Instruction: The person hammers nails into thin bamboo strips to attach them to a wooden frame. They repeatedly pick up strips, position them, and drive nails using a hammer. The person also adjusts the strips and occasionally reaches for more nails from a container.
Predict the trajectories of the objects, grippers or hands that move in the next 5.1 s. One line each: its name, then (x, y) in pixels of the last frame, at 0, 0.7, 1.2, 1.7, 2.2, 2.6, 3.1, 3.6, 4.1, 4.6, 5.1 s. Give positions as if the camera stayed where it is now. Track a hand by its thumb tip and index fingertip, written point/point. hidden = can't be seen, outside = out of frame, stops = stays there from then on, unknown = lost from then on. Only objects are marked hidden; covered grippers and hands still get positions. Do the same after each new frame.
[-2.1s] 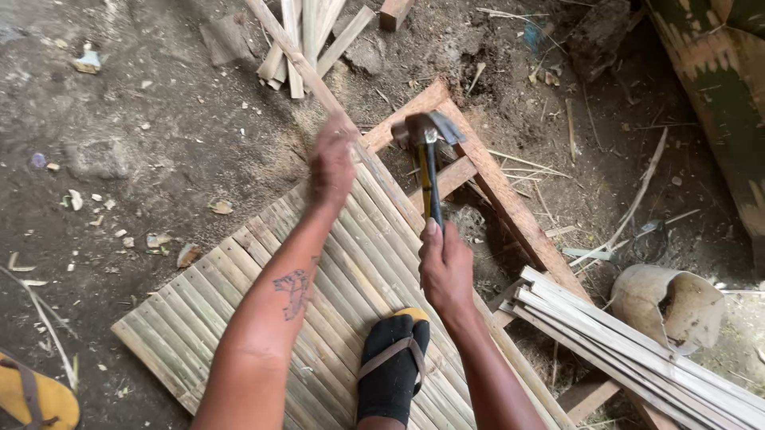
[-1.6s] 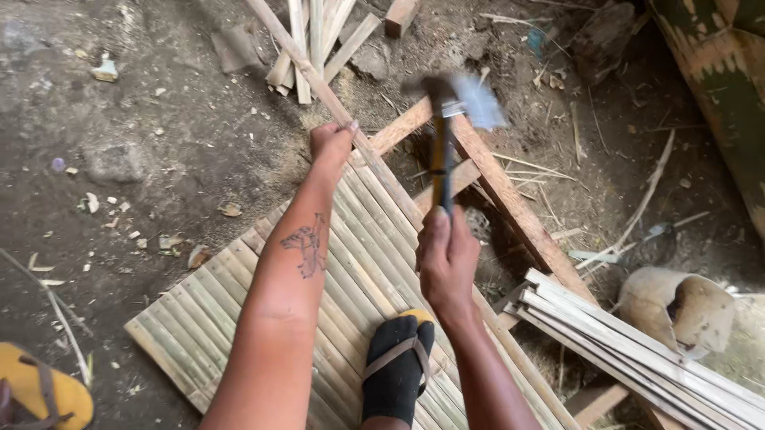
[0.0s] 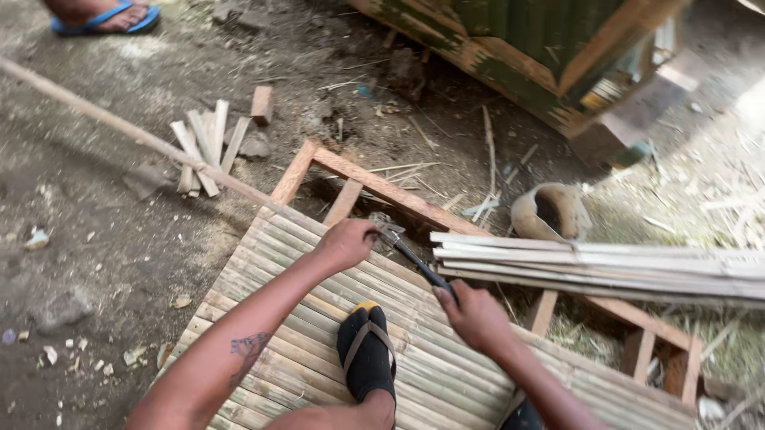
claw hammer with yellow and black handle: (415, 258) (533, 373) (522, 363) stops
bundle of long bamboo strips: (604, 269) (604, 269) (686, 269) (693, 274) (682, 269) (673, 271) (661, 270) (661, 262) (664, 256) (683, 257) (588, 267)
left hand: (371, 237)/(375, 235) (514, 296)/(508, 293) (542, 263)/(534, 245) (528, 264)/(528, 261) (531, 251)/(521, 255) (535, 256)/(535, 251) (536, 251)/(536, 248) (534, 270)/(541, 258) (487, 237)/(483, 225) (504, 239)/(506, 242) (503, 244)/(504, 250)
right hand: (438, 291)/(452, 305) (569, 397)/(584, 382) (553, 351)/(559, 352) (564, 333)/(565, 337) (573, 308)/(571, 310) (569, 307)/(567, 309) (571, 314)/(568, 316) (566, 305)/(562, 308) (549, 287)/(545, 288) (555, 280)/(551, 281) (567, 278)/(560, 280)

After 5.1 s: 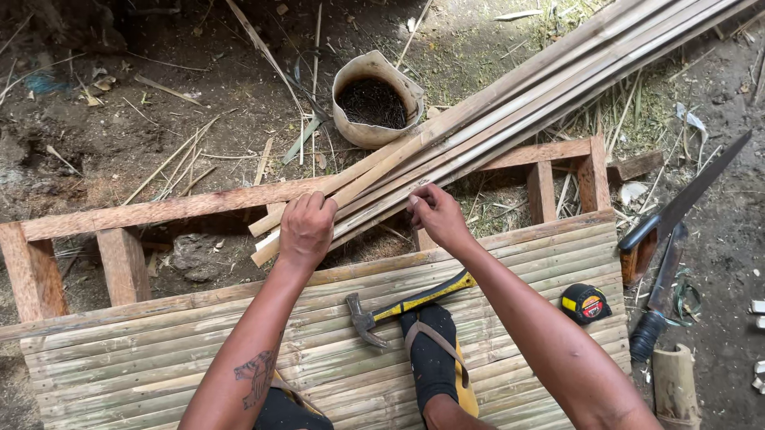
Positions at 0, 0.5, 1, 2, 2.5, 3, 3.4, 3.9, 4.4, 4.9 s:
bundle of long bamboo strips: (514, 123) (514, 123) (514, 123) (514, 123) (514, 123) (514, 123) (514, 123) (481, 124) (496, 89) (479, 48)
single long bamboo strip: (478, 104) (452, 124) (325, 190) (207, 206) (195, 207) (224, 237) (246, 251) (337, 263) stops
left hand: (322, 209)/(325, 215) (379, 204)/(357, 168) (216, 250)/(213, 273) outside/(9, 347) outside (201, 292)/(171, 290) (152, 295)/(143, 283) (335, 244)/(294, 192) (312, 212)/(297, 183) (302, 153)/(277, 129)
right hand: (413, 197)/(411, 200) (373, 181)/(377, 178) (462, 144)/(461, 123) (457, 161)/(452, 89) (352, 145)/(354, 141) (322, 276)/(310, 238) (338, 271)/(344, 254) (374, 218)/(371, 220) (358, 185)/(357, 185) (388, 216)/(385, 210)

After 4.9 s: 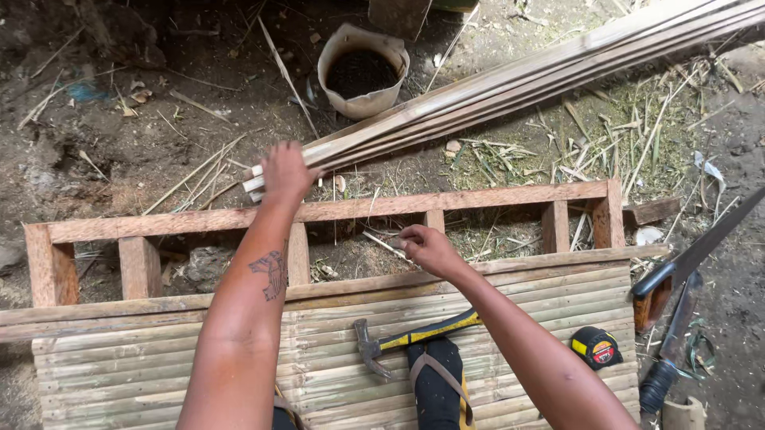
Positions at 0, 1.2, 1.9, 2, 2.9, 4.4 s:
claw hammer with yellow and black handle: (412, 337) (499, 262) (541, 216) (550, 224) (667, 271) (642, 264)
bundle of long bamboo strips: (508, 90) (556, 119) stops
single long bamboo strip: (347, 287) (347, 287) (347, 287) (347, 287) (347, 287) (423, 271)
plastic nail container: (362, 73) (362, 73) (415, 101) (464, 128) (526, 165) (526, 165)
left hand: (322, 176)/(300, 151) (415, 228)/(416, 223) (432, 147)/(434, 152) (467, 166)/(467, 176) (493, 176)/(484, 164) (524, 249)/(518, 237)
right hand: (403, 245)/(400, 239) (496, 292)/(496, 287) (525, 240)/(523, 243) (530, 246)/(528, 248) (636, 265)/(631, 265) (619, 268)/(625, 272)

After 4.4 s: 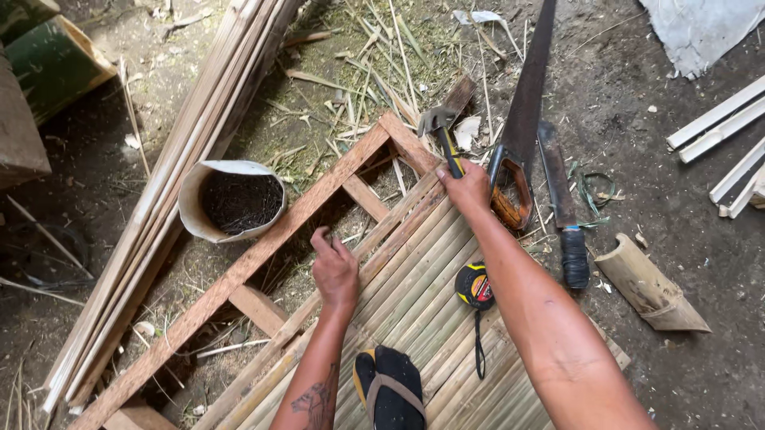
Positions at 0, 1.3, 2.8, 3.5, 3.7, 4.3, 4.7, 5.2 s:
claw hammer with yellow and black handle: (451, 153) (482, 197) (539, 200) (449, 211) (373, 228) (427, 243) (505, 245) (444, 254)
single long bamboo strip: (311, 307) (321, 283) (311, 294) (251, 316) (251, 316) (251, 316) (308, 319) (311, 313)
black and yellow tape measure: (476, 285) (476, 285) (476, 285) (476, 285) (476, 285) (476, 285) (534, 257) (555, 247)
left hand: (338, 238)/(329, 230) (427, 176)/(428, 168) (427, 180)/(416, 190) (290, 186)/(288, 179) (266, 207)/(257, 200) (360, 210)/(359, 208) (384, 220)/(385, 215) (391, 225)/(394, 220)
right hand: (439, 171)/(450, 168) (477, 228)/(477, 235) (492, 209)/(496, 218) (454, 235)/(459, 248) (387, 251)/(395, 260) (432, 271)/(440, 285) (493, 268)/(495, 276) (443, 280)/(447, 284)

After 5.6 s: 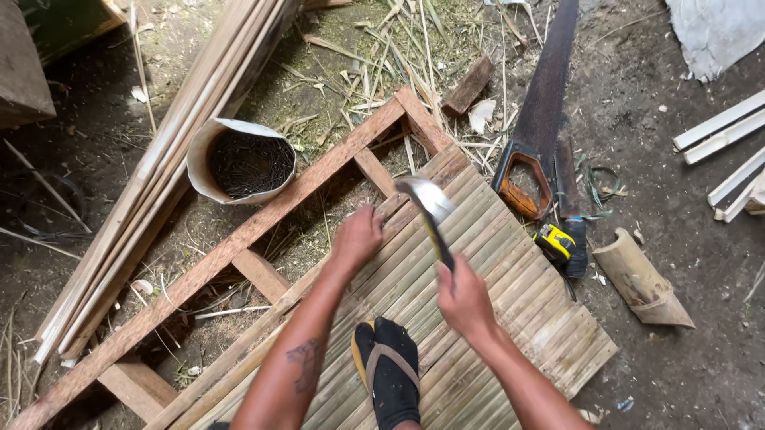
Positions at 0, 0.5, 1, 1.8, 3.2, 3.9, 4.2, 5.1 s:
claw hammer with yellow and black handle: (436, 236) (445, 233) (449, 220) (381, 224) (340, 302) (326, 319) (326, 320) (366, 341)
single long bamboo strip: (299, 290) (297, 305) (294, 301) (289, 302) (289, 302) (176, 398) stops
left hand: (381, 215)/(377, 222) (385, 219)/(376, 233) (379, 216)/(373, 235) (285, 167)/(285, 173) (259, 279)/(252, 263) (274, 301)/(274, 295) (275, 301)/(273, 298) (245, 286)/(257, 318)
right hand: (440, 261)/(445, 270) (448, 257)/(451, 271) (442, 263)/(441, 268) (389, 258)/(399, 267) (355, 318)/(373, 314) (340, 344)/(356, 343) (341, 347)/(346, 338) (346, 353)/(347, 329)

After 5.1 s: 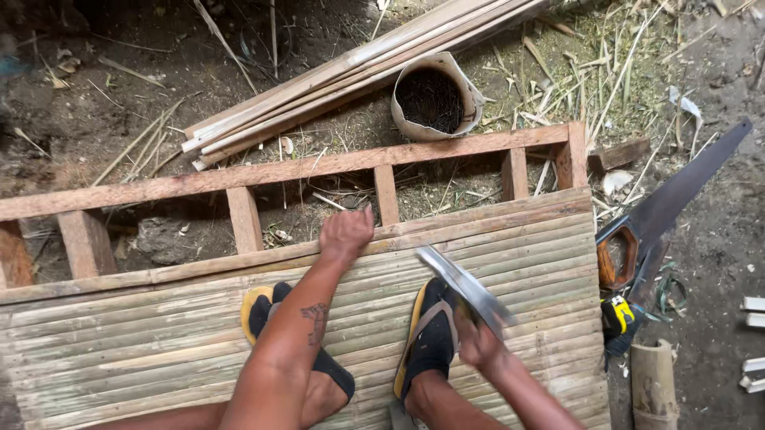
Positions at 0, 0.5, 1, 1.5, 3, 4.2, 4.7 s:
claw hammer with yellow and black handle: (469, 305) (432, 248) (429, 269) (451, 216) (490, 163) (305, 263) (282, 263)
single long bamboo strip: (287, 253) (289, 246) (280, 254) (295, 249) (295, 249) (182, 261) (181, 262)
left hand: (371, 204)/(356, 234) (365, 204)/(356, 235) (363, 204)/(358, 233) (410, 168)/(410, 156) (433, 105)/(430, 102) (247, 244)/(251, 234) (250, 242)/(250, 238)
right hand: (450, 303)/(454, 287) (440, 275)/(450, 277) (442, 280)/(443, 273) (451, 250)/(451, 263) (491, 193)/(480, 214) (320, 292)/(337, 293) (295, 292)/(309, 294)

